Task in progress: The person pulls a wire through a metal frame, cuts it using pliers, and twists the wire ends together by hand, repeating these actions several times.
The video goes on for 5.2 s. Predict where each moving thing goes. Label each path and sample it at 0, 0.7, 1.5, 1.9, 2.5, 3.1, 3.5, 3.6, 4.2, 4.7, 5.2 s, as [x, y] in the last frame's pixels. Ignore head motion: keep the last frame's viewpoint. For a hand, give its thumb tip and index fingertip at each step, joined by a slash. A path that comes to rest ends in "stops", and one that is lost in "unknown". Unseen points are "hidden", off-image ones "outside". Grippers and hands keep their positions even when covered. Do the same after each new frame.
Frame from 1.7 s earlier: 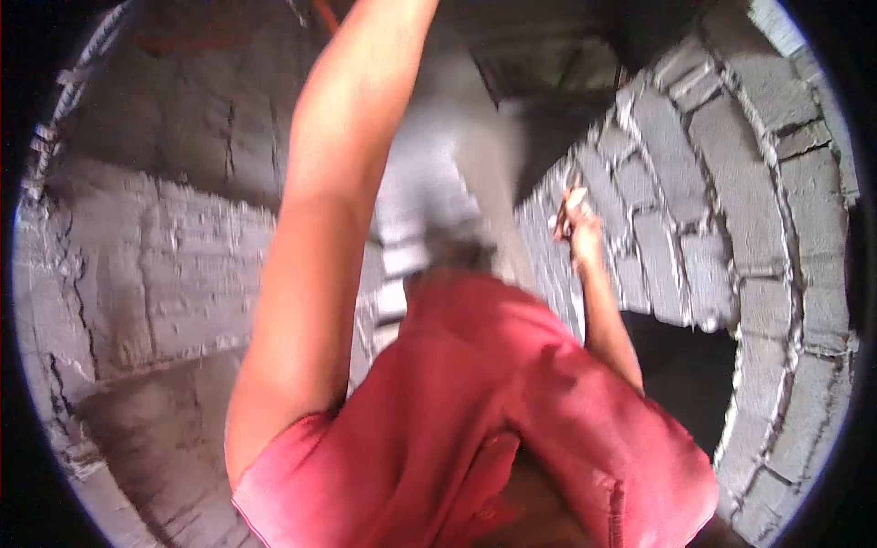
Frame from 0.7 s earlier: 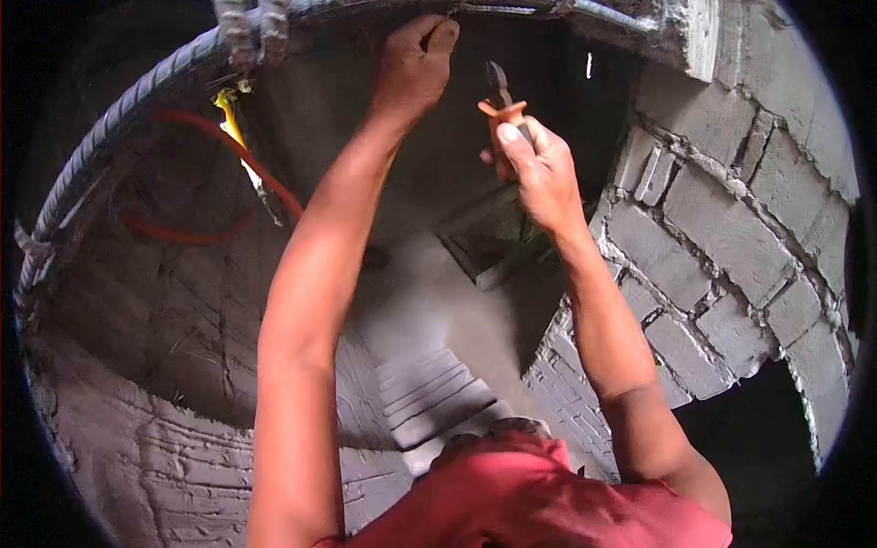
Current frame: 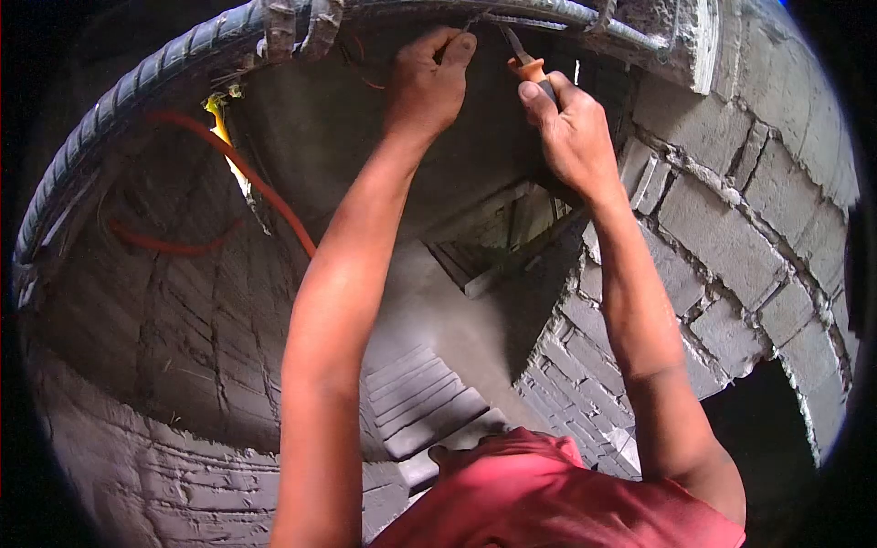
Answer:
orange-handled cutting pliers: [529, 71] [505, 67] [513, 50] [515, 57] [503, 46] [475, 49] [488, 71] [492, 70] [503, 61] [495, 66] [512, 63]
thin metal tie wire: [476, 21] [469, 26] [477, 27] [473, 26] hidden hidden [460, 31] [463, 30] [475, 31] stops
left hand: [472, 35]/[471, 37] [466, 35]/[466, 33] [468, 35]/[468, 38] [467, 37]/[465, 40] [463, 31]/[456, 33] [420, 62]/[415, 51] [442, 49]/[440, 42] [445, 48]/[444, 44] [472, 44]/[488, 50] [440, 53]/[439, 53] [155, 135]/[189, 65]
right hand: [530, 82]/[542, 100] [504, 82]/[517, 89] [514, 62]/[531, 74] [517, 85]/[533, 75] [511, 62]/[493, 36] [456, 71]/[451, 54] [466, 98]/[466, 108] [470, 98]/[472, 108] [499, 103]/[501, 106] [489, 96]/[506, 72] [498, 97]/[505, 82]

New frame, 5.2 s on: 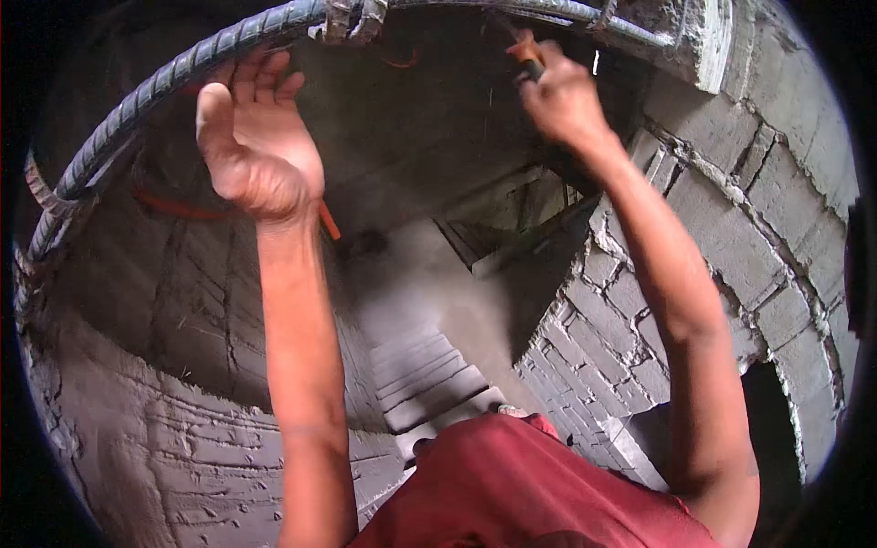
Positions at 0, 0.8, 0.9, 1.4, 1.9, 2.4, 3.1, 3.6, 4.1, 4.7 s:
orange-handled cutting pliers: [525, 52] [534, 50] [536, 49] [514, 60] [509, 37] [504, 32] [498, 25] [490, 61] [489, 324] [479, 343]
thin metal tie wire: [488, 25] [489, 27] [489, 27] [491, 29] hidden hidden outside [493, 174] [479, 306] [454, 322]
left hand: [205, 98]/[235, 41] [156, 74]/[191, 43] [157, 74]/[192, 42] [161, 74]/[183, 51] [168, 57]/[191, 36] [173, 49]/[208, 42] [154, 59]/[199, 47] [161, 65]/[203, 43] [489, 294]/[483, 293] [429, 291]/[439, 307]
right hand: [510, 82]/[517, 69] [522, 79]/[522, 66] [531, 72]/[535, 50] [510, 90]/[517, 98] [500, 60]/[506, 35] [506, 33]/[503, 7] [467, 36]/[469, 27] [472, 75]/[466, 75] [488, 345]/[486, 340] [479, 355]/[490, 335]

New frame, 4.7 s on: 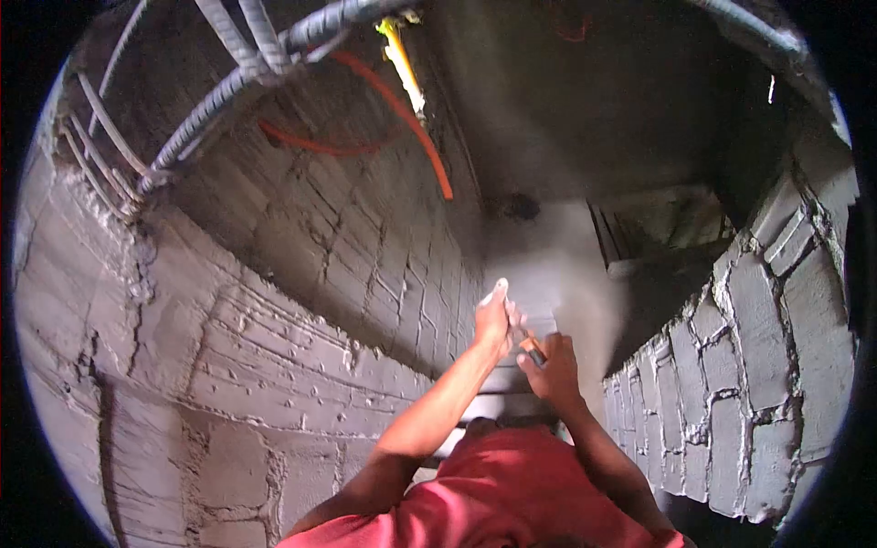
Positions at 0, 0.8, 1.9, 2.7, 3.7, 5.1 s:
orange-handled cutting pliers: [529, 345] [539, 348] [418, 199] [329, 146] [282, 119] [405, 113]
thin metal tie wire: [513, 315] hidden [333, 33] [357, 36] hidden [344, 48]
left hand: [500, 277]/[504, 295] [372, 143]/[380, 130] [318, 47]/[344, 36] [338, 50]/[360, 56] [330, 60]/[358, 63] [332, 57]/[351, 62]
right hand: [523, 357]/[542, 343] [536, 359]/[541, 351] [420, 210]/[423, 223] [342, 153]/[332, 166] [299, 103]/[275, 134] [412, 104]/[403, 136]

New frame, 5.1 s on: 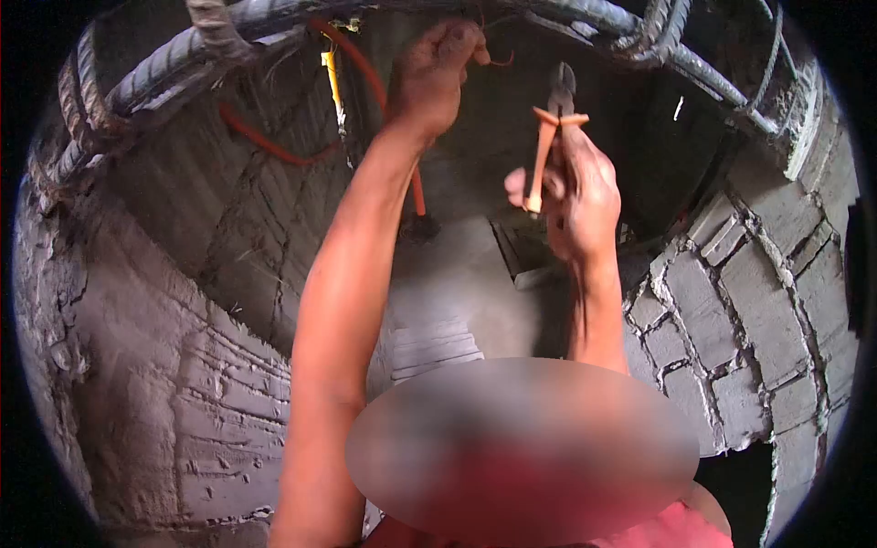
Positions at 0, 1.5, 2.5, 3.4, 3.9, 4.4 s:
orange-handled cutting pliers: [559, 123] [564, 181] [542, 200] [537, 74] [519, 60] [535, 63]
thin metal tie wire: [491, 26] [512, 12] [517, 24] hidden hidden hidden
left hand: [474, 28]/[486, 44] [520, 23]/[516, 27] [502, 13]/[512, 26] [490, 28]/[479, 46] stops
right hand: [578, 119]/[543, 145] [569, 190]/[546, 184] [546, 204]/[531, 210] [521, 118]/[541, 135] [501, 113]/[535, 134] [524, 101]/[562, 101]

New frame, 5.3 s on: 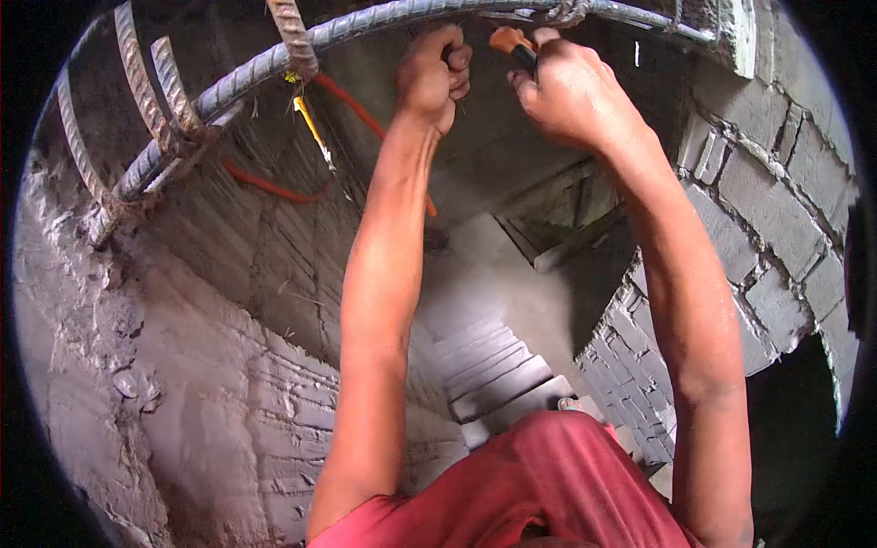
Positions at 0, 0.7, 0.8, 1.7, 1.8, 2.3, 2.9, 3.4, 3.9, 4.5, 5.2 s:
orange-handled cutting pliers: [511, 44] [490, 50] [490, 51] [491, 68] [487, 74] [504, 60] [504, 65] [500, 58] [464, 78] [490, 88] [488, 80]
left hand: [452, 28]/[455, 45] [466, 36]/[481, 47] [476, 34]/[491, 49] [489, 43]/[491, 36] [485, 42]/[488, 33] [482, 45]/[481, 45] [482, 37]/[481, 61] [484, 39]/[484, 62] [492, 43]/[493, 53] [497, 39]/[491, 56] [500, 48]/[460, 49]
right hand: [527, 69]/[539, 44] [458, 80]/[443, 58] [441, 87]/[424, 70] [484, 77]/[481, 89] [482, 85]/[477, 90] [499, 74]/[504, 69] [499, 77]/[498, 68] [487, 66]/[493, 53] [493, 77]/[430, 84] [467, 116]/[496, 59] [497, 120]/[455, 87]

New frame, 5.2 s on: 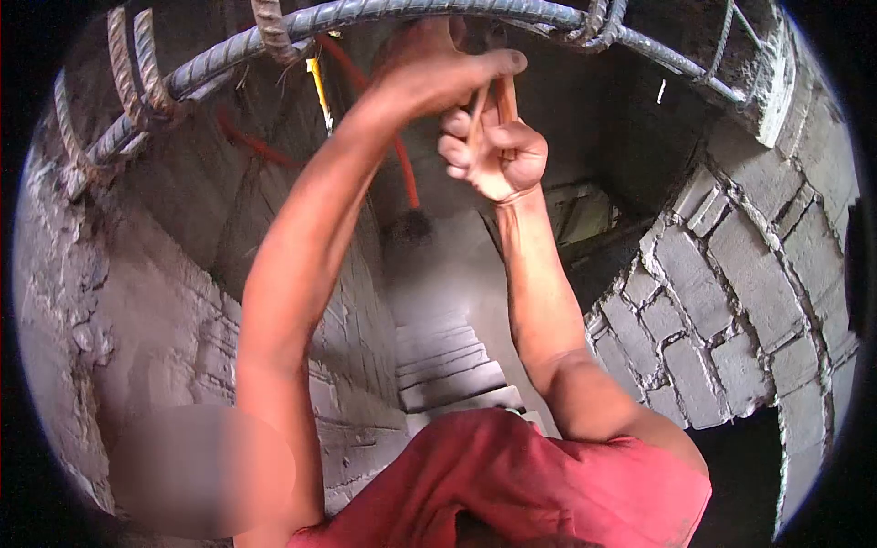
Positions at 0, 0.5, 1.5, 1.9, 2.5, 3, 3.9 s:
orange-handled cutting pliers: [493, 89] [505, 91] [507, 85] [518, 107] [519, 79] [533, 77] [550, 141]
left hand: [515, 58]/[474, 50] [515, 48]/[502, 53] [499, 43]/[480, 45] [491, 52]/[478, 56] [482, 35]/[489, 46] [488, 40]/[489, 53] [503, 50]/[499, 67]
right hand: [492, 133]/[456, 89] [553, 83]/[474, 95] [490, 118]/[480, 109] [516, 122]/[483, 99] [508, 112]/[507, 96] [540, 114]/[521, 88] [543, 200]/[519, 143]

